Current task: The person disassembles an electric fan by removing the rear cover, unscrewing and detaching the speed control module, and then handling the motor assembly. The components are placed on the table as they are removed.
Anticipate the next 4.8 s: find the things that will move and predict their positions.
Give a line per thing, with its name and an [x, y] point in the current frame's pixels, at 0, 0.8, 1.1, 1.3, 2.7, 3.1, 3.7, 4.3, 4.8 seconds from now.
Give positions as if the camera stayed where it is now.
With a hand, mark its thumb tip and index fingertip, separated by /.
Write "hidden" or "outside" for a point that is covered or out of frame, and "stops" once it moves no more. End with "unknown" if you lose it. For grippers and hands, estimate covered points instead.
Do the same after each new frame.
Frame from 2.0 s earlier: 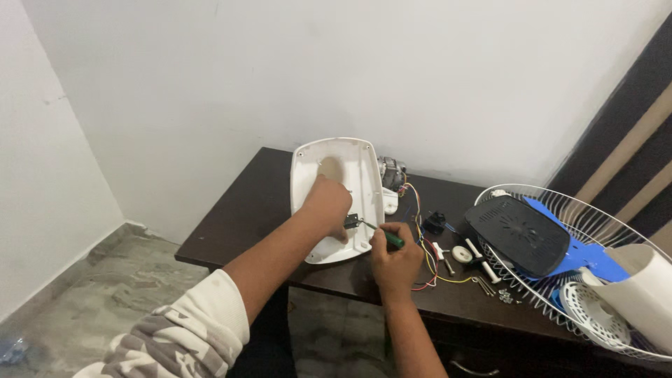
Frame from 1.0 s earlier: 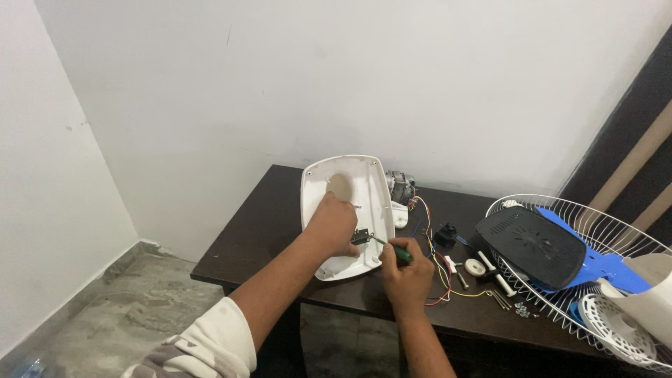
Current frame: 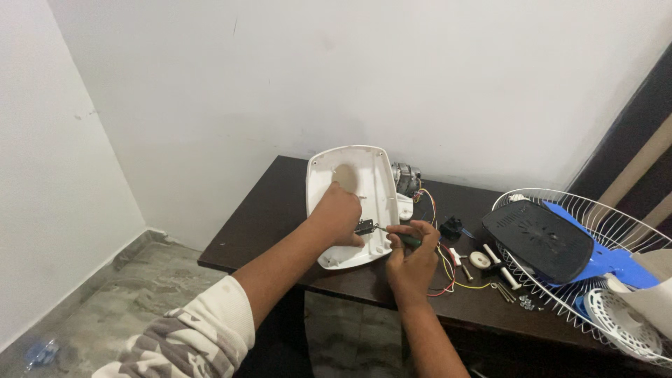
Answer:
green-handled screwdriver: [401, 236] [403, 232] [398, 233] [401, 233] [408, 235] [405, 233] [407, 233] [401, 220] [401, 226]
right hand: [393, 234]/[413, 222] [398, 230]/[417, 228] [399, 236]/[406, 219] [394, 231]/[411, 214] [401, 229]/[422, 214] [397, 230]/[417, 215] [397, 231]/[433, 208] [400, 220]/[416, 207] [398, 221]/[411, 208]

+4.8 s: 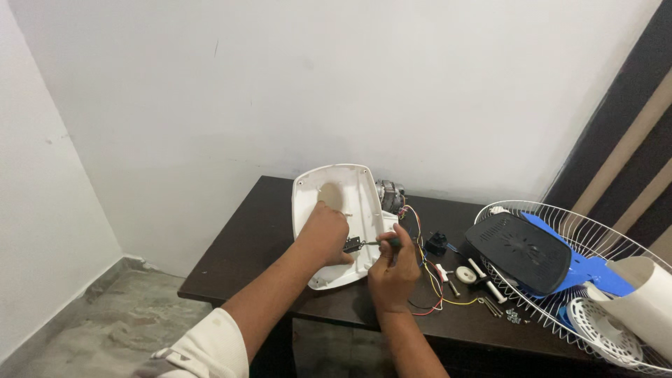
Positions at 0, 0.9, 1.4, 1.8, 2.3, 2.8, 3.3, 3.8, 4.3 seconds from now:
green-handled screwdriver: [387, 243] [388, 241] [386, 244] [392, 244] [392, 241] [389, 246] [390, 242] [392, 243] [391, 257]
right hand: [385, 238]/[396, 225] [380, 239]/[395, 224] [375, 238]/[392, 224] [388, 239]/[406, 221] [386, 241]/[401, 224] [383, 243]/[399, 229] [375, 241]/[408, 222] [377, 244]/[410, 225] [380, 243]/[383, 242]

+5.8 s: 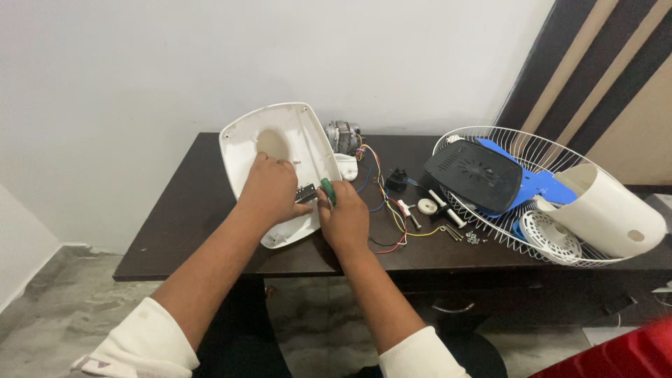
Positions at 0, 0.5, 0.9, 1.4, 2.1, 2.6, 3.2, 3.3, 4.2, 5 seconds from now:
green-handled screwdriver: [328, 191] [336, 192] [350, 191] [363, 189] [356, 193] [355, 204] stops
small metal screw: hidden hidden hidden hidden hidden hidden [481, 233] [494, 243] [488, 250] [485, 243]
right hand: [318, 194]/[325, 190] [329, 193]/[332, 187] [342, 191]/[340, 181] [356, 188]/[359, 188] [349, 195]/[361, 186] [367, 183]/[370, 177] [485, 238]/[487, 237] [500, 245]/[503, 244] [485, 269]/[492, 254] [460, 274]/[491, 250]

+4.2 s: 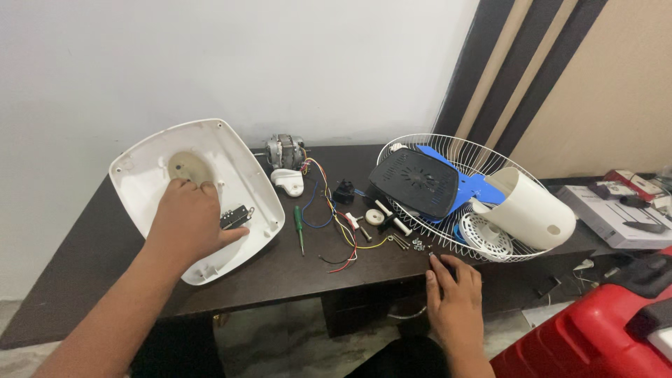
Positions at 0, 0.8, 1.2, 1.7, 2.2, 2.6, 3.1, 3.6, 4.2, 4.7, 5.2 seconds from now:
white plastic fan base: [196, 197] [198, 197] [199, 198] [209, 200] [189, 198] [226, 193] [232, 200] [220, 200] [171, 182] stops
speed switch module with blue buttons: [234, 217] [234, 217] [234, 217] [234, 217] [219, 221] [223, 224] [245, 220] [269, 199] [255, 233] [256, 231] [248, 225]
left hand: [244, 233]/[203, 206] [244, 233]/[201, 207] [246, 234]/[202, 204] [249, 239]/[207, 202] [210, 207]/[192, 182] [199, 229]/[202, 223] [214, 249]/[226, 239] [197, 237]/[165, 208] [230, 246]/[202, 214] [240, 235]/[225, 220] [226, 238]/[223, 220]
right hand: [429, 273]/[434, 257] [407, 280]/[434, 252] [405, 284]/[432, 251] [336, 249]/[340, 244] [237, 236]/[225, 201] [234, 233]/[226, 206] [251, 232]/[248, 207] [275, 202]/[271, 195] [267, 206]/[257, 231] [280, 203]/[262, 229] [265, 220]/[258, 215]

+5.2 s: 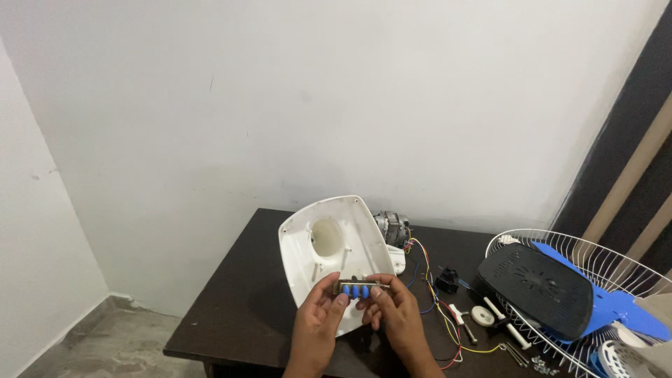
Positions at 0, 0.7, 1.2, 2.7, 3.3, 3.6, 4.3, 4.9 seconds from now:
left hand: [342, 297]/[339, 278] [344, 301]/[335, 281] [345, 300]/[336, 279] [343, 301]/[334, 273] [343, 303]/[331, 277] [347, 304]/[335, 280] [366, 312]/[362, 304] [351, 302]/[343, 281]
right hand: [376, 287]/[368, 280] [354, 304]/[359, 285] [353, 302]/[359, 283] [361, 303]/[361, 275] [360, 306]/[356, 281] [358, 309]/[358, 281] [374, 284]/[383, 258] [369, 292]/[363, 274]

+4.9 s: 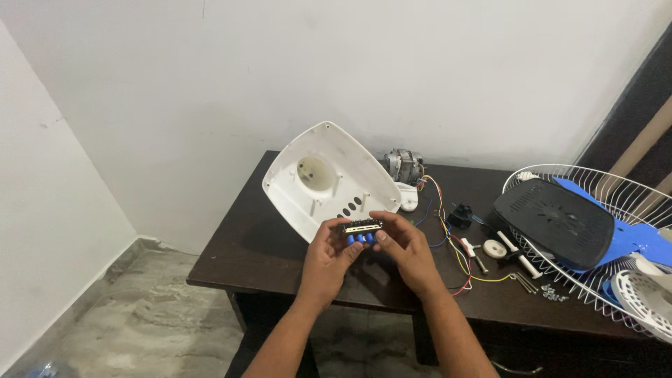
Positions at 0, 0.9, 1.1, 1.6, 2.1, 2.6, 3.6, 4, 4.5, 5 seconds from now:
speed switch module with blue buttons: [361, 230] [360, 233] [361, 234] [362, 237] [360, 236] [362, 239] [359, 239] [354, 234] [364, 240] [364, 243]
left hand: [360, 247]/[352, 226] [356, 244]/[344, 217] [358, 246]/[343, 217] [352, 236]/[347, 227] [357, 242]/[352, 215] [358, 248]/[354, 228] [359, 251]/[349, 232] [344, 237]/[342, 221] [360, 250]/[355, 222] [360, 251]/[356, 223]
right hand: [378, 237]/[372, 220] [364, 245]/[376, 227] [365, 248]/[372, 228] [366, 250]/[370, 228] [368, 245]/[373, 217] [366, 252]/[370, 226] [369, 250]/[370, 229] [360, 252]/[367, 225] [367, 258]/[375, 231] [363, 262]/[369, 236]

